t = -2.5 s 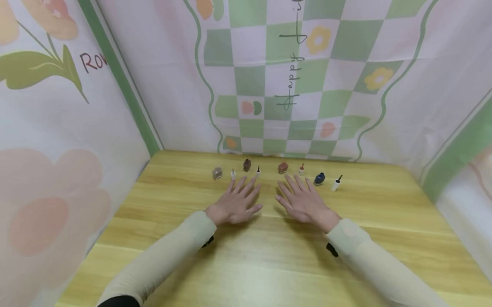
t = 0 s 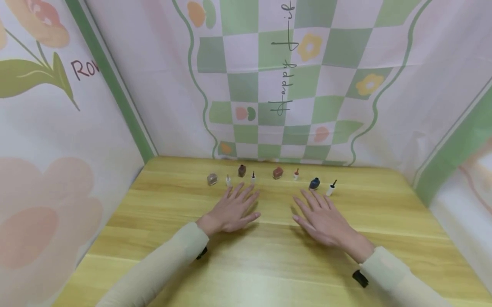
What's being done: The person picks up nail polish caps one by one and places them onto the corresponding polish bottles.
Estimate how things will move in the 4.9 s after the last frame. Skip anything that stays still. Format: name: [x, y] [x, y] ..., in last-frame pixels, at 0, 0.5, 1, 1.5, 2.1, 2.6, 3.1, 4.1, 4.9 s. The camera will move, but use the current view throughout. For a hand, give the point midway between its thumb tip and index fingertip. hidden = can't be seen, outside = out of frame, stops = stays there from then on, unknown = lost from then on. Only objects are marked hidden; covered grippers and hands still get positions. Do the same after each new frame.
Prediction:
left hand: [269, 203] [272, 203] [277, 202] [279, 200] [282, 197] [287, 193] [295, 190] [309, 185] [321, 184]
right hand: [305, 207] [307, 207] [313, 207] [321, 207] [330, 206] [339, 204] [346, 199] [348, 192] [346, 191]

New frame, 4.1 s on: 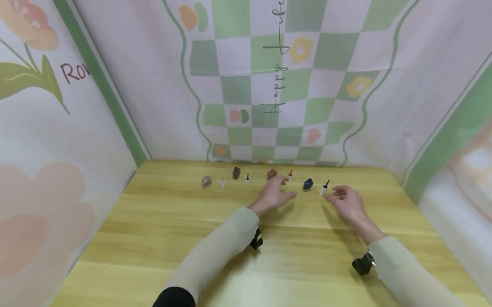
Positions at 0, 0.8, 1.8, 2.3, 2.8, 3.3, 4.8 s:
left hand: [303, 185] [315, 185] [318, 182] [318, 182] [319, 183] [320, 184] [316, 192]

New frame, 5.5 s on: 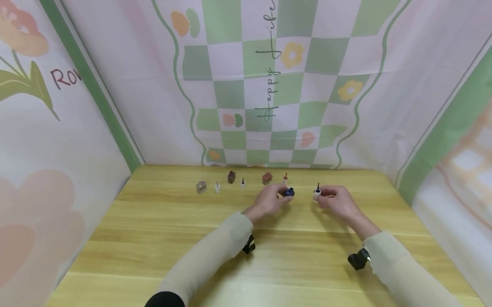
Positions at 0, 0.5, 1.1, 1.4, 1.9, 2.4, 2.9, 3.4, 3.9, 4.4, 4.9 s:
dark blue nail polish bottle: [288, 193] [283, 194] [273, 196] [270, 195] [266, 196] [262, 197] [259, 197] [258, 199] stops
white cap with dark blue brush: [317, 194] [312, 197] [306, 196] [301, 197] [295, 197] [292, 195] [290, 192] [288, 192] [285, 191] [283, 191] [281, 191]
left hand: [302, 196] [297, 197] [287, 199] [283, 199] [280, 199] [276, 199] [273, 199] stops
right hand: [325, 193] [320, 198] [314, 199] [310, 200] [303, 201] [301, 195] [301, 190] [300, 189] [298, 190] [296, 190] [294, 190]

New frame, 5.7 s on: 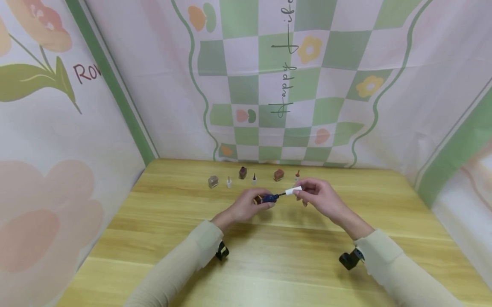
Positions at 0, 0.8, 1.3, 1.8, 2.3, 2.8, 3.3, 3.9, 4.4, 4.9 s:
white cap with dark blue brush: [292, 191] [287, 195] [284, 197] [284, 200] stops
right hand: [304, 190] [299, 194] [295, 196] [297, 199] [298, 196] [302, 200] [299, 196] [299, 199] stops

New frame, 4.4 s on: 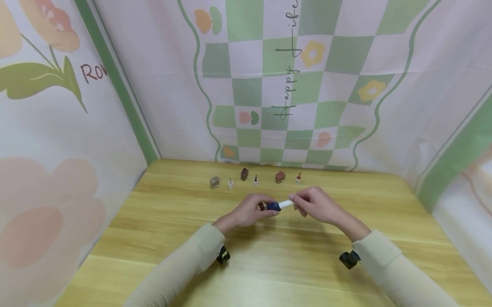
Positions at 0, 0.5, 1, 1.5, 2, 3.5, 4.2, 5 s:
dark blue nail polish bottle: [273, 207] [273, 208] [273, 208] [274, 209] [275, 208] [287, 208] [303, 204] [319, 195]
white cap with dark blue brush: [285, 204] [285, 204] [285, 204] [287, 205] [286, 204] [291, 198] [307, 195] [324, 187]
left hand: [289, 211] [289, 211] [289, 212] [290, 213] [291, 212] [300, 210] [315, 207] [330, 195]
right hand: [302, 203] [300, 204] [299, 202] [301, 207] [300, 204] [303, 197] [318, 194] [335, 185]

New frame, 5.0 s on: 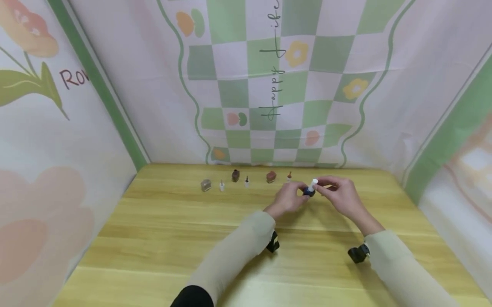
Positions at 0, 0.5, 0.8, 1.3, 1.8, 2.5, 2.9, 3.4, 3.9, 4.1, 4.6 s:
left hand: [320, 193] [325, 192] [325, 193] [327, 195] [326, 196] [305, 194] [293, 195] [289, 194] [287, 189] [287, 186] [283, 179]
right hand: [324, 183] [330, 181] [331, 182] [331, 185] [332, 186] [338, 182] [320, 180] [302, 183] stops

